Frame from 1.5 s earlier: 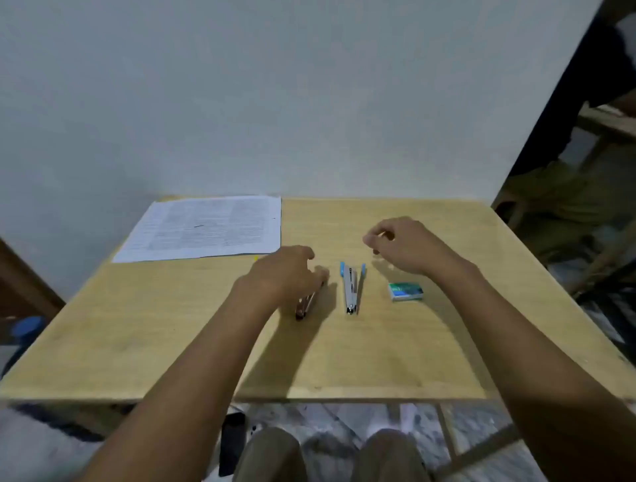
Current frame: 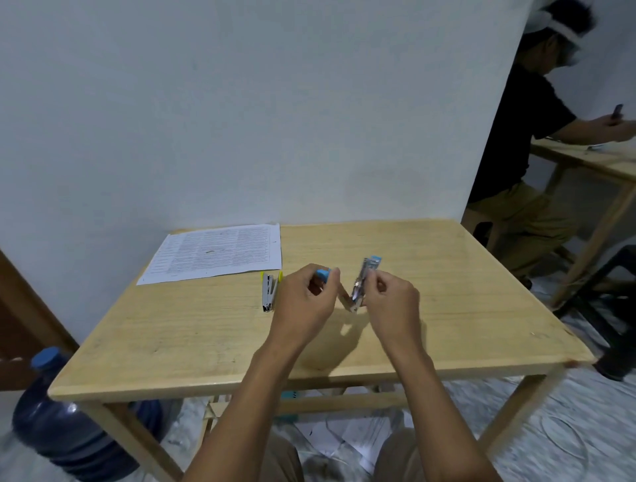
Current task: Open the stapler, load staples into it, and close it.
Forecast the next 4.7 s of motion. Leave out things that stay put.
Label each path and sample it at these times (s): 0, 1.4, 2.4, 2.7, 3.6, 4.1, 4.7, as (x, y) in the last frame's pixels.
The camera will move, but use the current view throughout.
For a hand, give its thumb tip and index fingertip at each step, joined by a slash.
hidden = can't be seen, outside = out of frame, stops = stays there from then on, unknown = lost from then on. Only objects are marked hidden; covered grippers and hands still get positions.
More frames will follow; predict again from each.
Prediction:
blue-tipped metal stapler: (356, 294) (330, 330) (323, 323) (322, 324) (324, 314) (325, 318) (333, 280)
left hand: (337, 270)/(341, 285) (329, 288)/(352, 296) (324, 279)/(343, 292) (327, 278)/(342, 280) (327, 281)/(337, 305) (324, 278)/(341, 300) (332, 277)/(334, 297)
right hand: (369, 270)/(363, 294) (333, 292)/(331, 290) (323, 280)/(320, 256) (318, 276)/(313, 258) (352, 263)/(334, 267) (342, 266)/(328, 250) (346, 297)/(333, 281)

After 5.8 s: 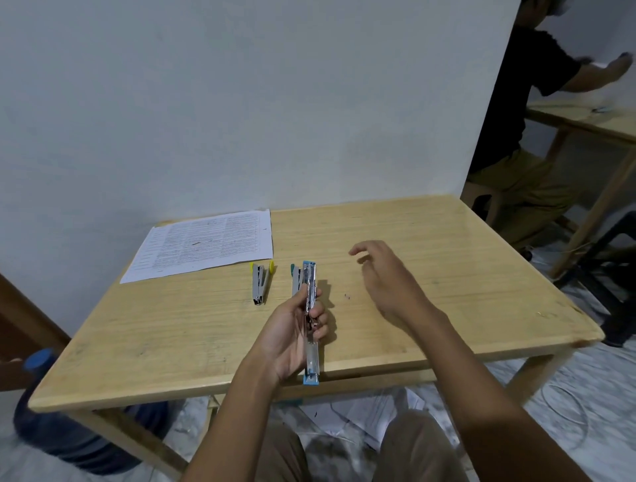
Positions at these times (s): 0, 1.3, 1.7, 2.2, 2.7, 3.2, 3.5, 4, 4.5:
left hand: (312, 285)/(324, 295) (388, 291)/(370, 272) (391, 287)/(382, 280) (381, 288)/(378, 279) stops
right hand: (367, 260)/(349, 251) (388, 279)/(402, 279) (395, 279)/(399, 267) (403, 286)/(397, 275) (378, 285)/(380, 283) (379, 290)/(381, 290) (389, 285)/(385, 285) (377, 292)/(384, 289) (380, 291)/(380, 291)

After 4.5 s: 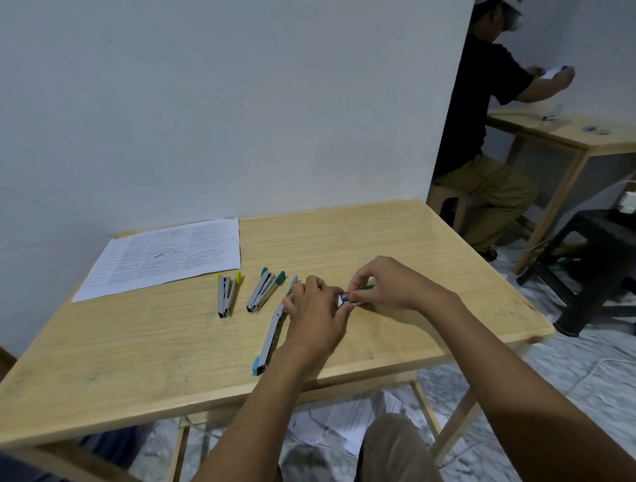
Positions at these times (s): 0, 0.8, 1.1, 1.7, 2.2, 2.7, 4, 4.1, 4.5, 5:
blue-tipped metal stapler: (275, 324) (293, 292) (291, 292) (272, 325) (280, 337) (281, 346) (286, 359) (285, 362) (284, 367) (284, 373)
green and blue staple box: (356, 295) (370, 298) stops
small strip of staples: (345, 296) (354, 276) (352, 282) (300, 274) (287, 290) (286, 293) hidden hidden hidden hidden
left hand: (353, 296)/(346, 289) (298, 288)/(281, 300) (286, 290)/(280, 303) (277, 278)/(296, 276) (293, 307)/(295, 285) (295, 309)/(295, 291) (292, 325)/(293, 304) (291, 327)/(290, 307) (291, 334)/(293, 321) (293, 334)/(300, 322)
right hand: (348, 298)/(348, 298) (362, 277)/(353, 270) (360, 275)/(352, 278) (306, 277)/(301, 270) (292, 287)/(283, 286) (288, 288)/(277, 284) (302, 304)/(286, 311) (311, 312)/(292, 322) (310, 317)/(291, 327) (316, 316)/(290, 321)

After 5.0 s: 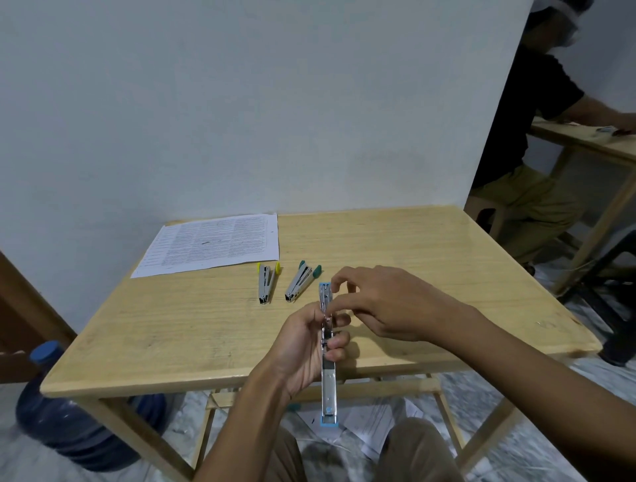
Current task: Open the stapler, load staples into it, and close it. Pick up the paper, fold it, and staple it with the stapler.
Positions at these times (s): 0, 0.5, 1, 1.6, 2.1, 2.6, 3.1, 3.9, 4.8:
blue-tipped metal stapler: (328, 352) (329, 354) (328, 355) (333, 356) (323, 318) (326, 296) (332, 294) (338, 285) (325, 269)
printed sheet of paper: (212, 244) (212, 244) (212, 244) (212, 244) (212, 244) (212, 244) (212, 244) (212, 244) (201, 252)
left hand: (331, 321)/(338, 311) (331, 322)/(340, 313) (333, 324)/(335, 309) (334, 314)/(335, 307) (312, 279)/(317, 274) (317, 280)/(332, 276) (331, 294)/(347, 286) (262, 262)/(272, 269) (221, 266)/(217, 277)
right hand: (355, 306)/(329, 310) (355, 313)/(332, 314) (346, 297)/(333, 292) (339, 311)/(335, 309) (323, 363)/(322, 325) (351, 287)/(349, 274) (342, 261)/(331, 252) (330, 251)/(321, 263) (313, 236)/(307, 251)

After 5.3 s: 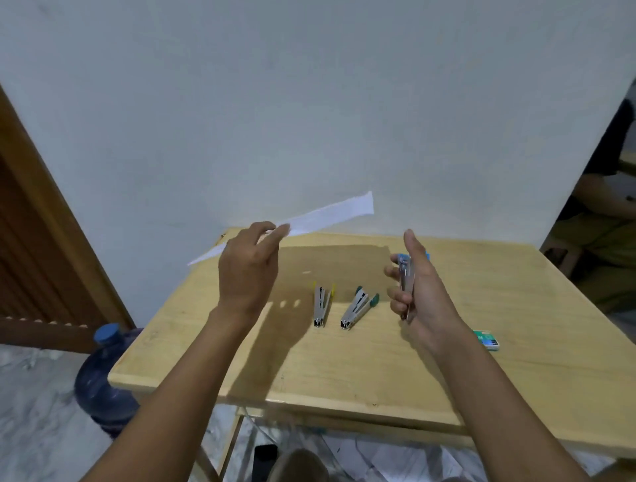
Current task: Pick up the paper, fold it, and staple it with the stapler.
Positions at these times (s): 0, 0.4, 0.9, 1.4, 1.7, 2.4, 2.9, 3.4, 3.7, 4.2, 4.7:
blue-tipped metal stapler: (407, 285) (420, 288) (438, 304) (436, 309) (444, 307) (428, 339) (409, 373) (412, 369) (417, 372) (421, 375) (450, 326)
printed sheet of paper: (293, 225) (331, 248) (325, 269) (389, 293) (380, 295) (341, 300) (350, 306) (355, 311) (361, 314) (365, 316) (374, 325)
left hand: (265, 238)/(282, 226) (286, 268)/(281, 239) (277, 272)/(278, 266) (376, 318)/(381, 288) (325, 282)/(326, 289) (352, 304)/(352, 306) (362, 307)/(368, 313) (372, 311)/(375, 316) (377, 310)/(375, 309) (364, 306)/(369, 304) (366, 321)/(365, 311)
right hand: (404, 229)/(387, 258) (388, 268)/(391, 269) (405, 294)/(401, 292) (402, 289)/(405, 299) (418, 287)/(415, 295) (404, 300)/(402, 322) (401, 322)/(371, 340) (413, 319)/(377, 318) (407, 320)/(386, 318) (405, 319)/(390, 322) (412, 302)/(403, 308)

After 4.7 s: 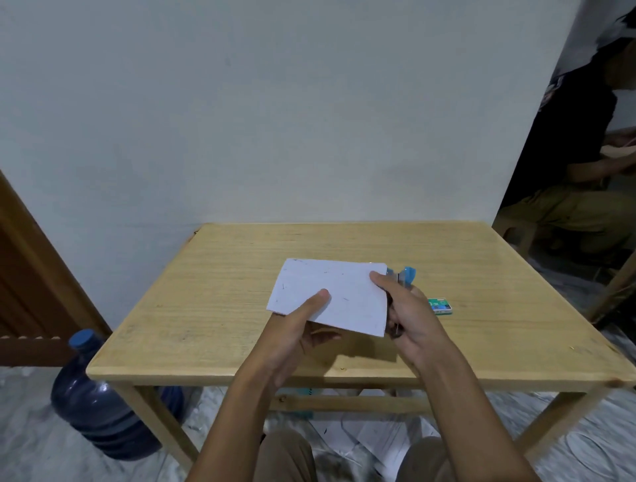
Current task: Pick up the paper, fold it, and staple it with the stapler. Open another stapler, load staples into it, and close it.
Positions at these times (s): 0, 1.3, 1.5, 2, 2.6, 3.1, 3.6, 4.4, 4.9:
blue-tipped metal stapler: (400, 290) (382, 288) (373, 261) (353, 241) stops
green-tipped metal stapler: hidden (327, 287) (327, 287) (327, 287) (327, 287) (328, 286) (334, 277) (375, 334) (351, 349)
printed sheet of paper: (333, 293) (243, 245) stops
left hand: (326, 292)/(328, 285) (247, 260)/(246, 264) (300, 265)/(286, 249) (327, 285)/(321, 278) (329, 283)/(326, 277) (320, 282)/(322, 283) (336, 287)/(337, 283) (352, 318)/(373, 329) (354, 303)/(361, 346)
right hand: (368, 274)/(363, 281) (368, 280)/(364, 277) (365, 263)/(367, 266) (352, 243)/(362, 249) (357, 249)/(359, 246) (336, 272)/(349, 285) (340, 270)/(340, 279) (400, 280)/(386, 287) (367, 296)/(360, 284)

